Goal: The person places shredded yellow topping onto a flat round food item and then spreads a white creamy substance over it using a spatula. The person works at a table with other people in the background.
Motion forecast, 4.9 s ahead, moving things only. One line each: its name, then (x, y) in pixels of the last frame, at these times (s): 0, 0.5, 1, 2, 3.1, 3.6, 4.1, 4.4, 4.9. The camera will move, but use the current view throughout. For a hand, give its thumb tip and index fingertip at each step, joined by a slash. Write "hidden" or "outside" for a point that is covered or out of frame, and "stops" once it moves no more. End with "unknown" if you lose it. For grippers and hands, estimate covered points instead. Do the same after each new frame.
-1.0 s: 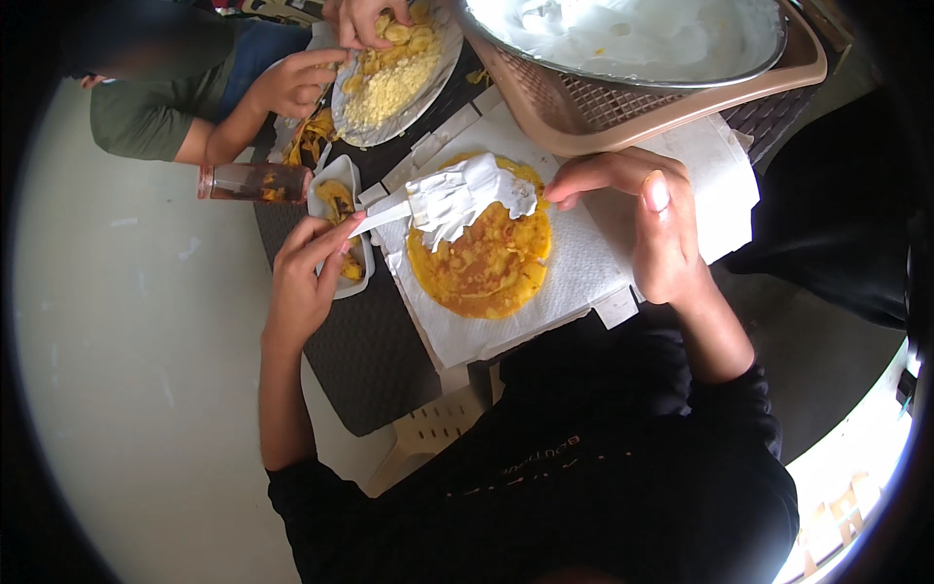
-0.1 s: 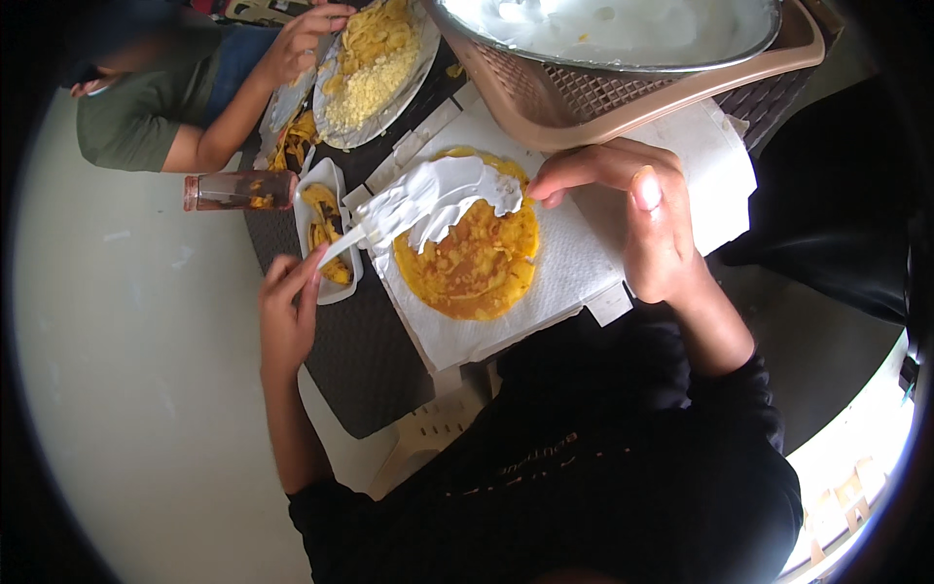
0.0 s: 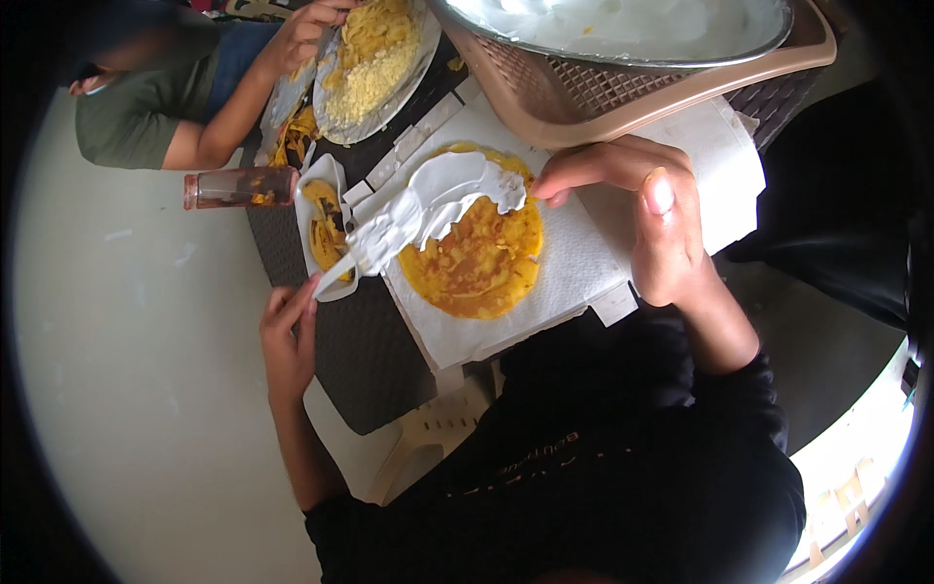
white spatula: (355, 257) (361, 272) (342, 25) outside outside (390, 260) (388, 265) (366, 303) (421, 232)
left hand: (309, 300)/(314, 272) (315, 319)/(317, 293) (234, 138)/(235, 91) outside (294, 45)/(295, 27) (326, 328)/(320, 323) (348, 328)/(347, 305) (337, 362)/(329, 337) (366, 293)/(366, 265)
right hand: (642, 174)/(551, 190) (633, 174)/(551, 189) (615, 157)/(546, 182) (630, 155)/(545, 182) (639, 150)/(555, 179) (668, 165)/(557, 188) (665, 162)/(558, 182) (670, 165)/(555, 187) (656, 158)/(553, 184)

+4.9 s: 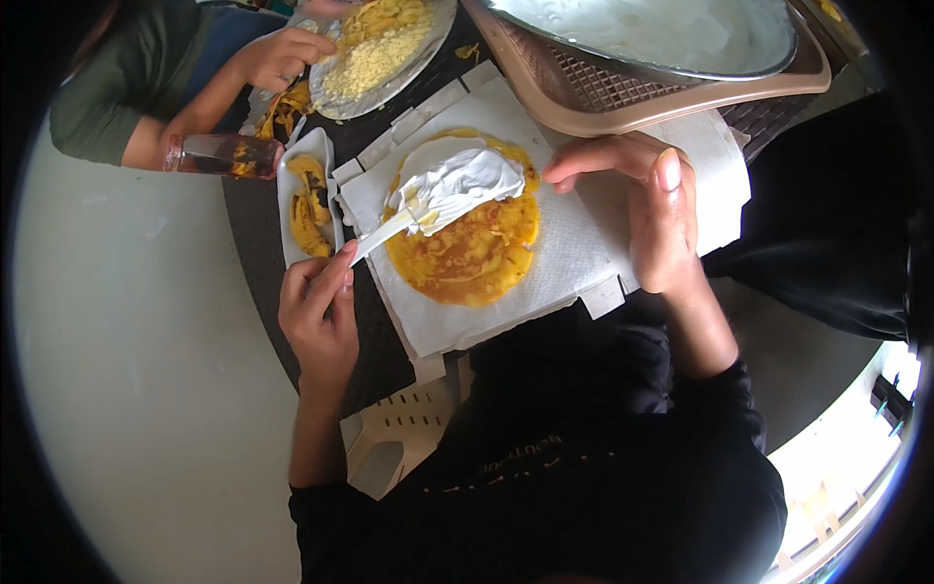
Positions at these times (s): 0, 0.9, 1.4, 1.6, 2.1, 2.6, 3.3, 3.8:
white spatula: (407, 216) (403, 208) (378, 239) (365, 267) (357, 222) (342, 301) (353, 298) (379, 250)
left hand: (344, 276)/(348, 245) (343, 267)/(347, 235) (327, 308)/(327, 277) (326, 329)/(327, 298) (317, 296)/(316, 262) (314, 366)/(309, 336) (327, 369)/(318, 340) (344, 315)/(345, 282)
right hand: (665, 153)/(556, 173) (676, 157)/(556, 177) (692, 161)/(560, 176) (690, 163)/(559, 178) (683, 159)/(558, 172) (688, 186)/(560, 188) (631, 184)/(546, 191) (627, 173)/(547, 185)

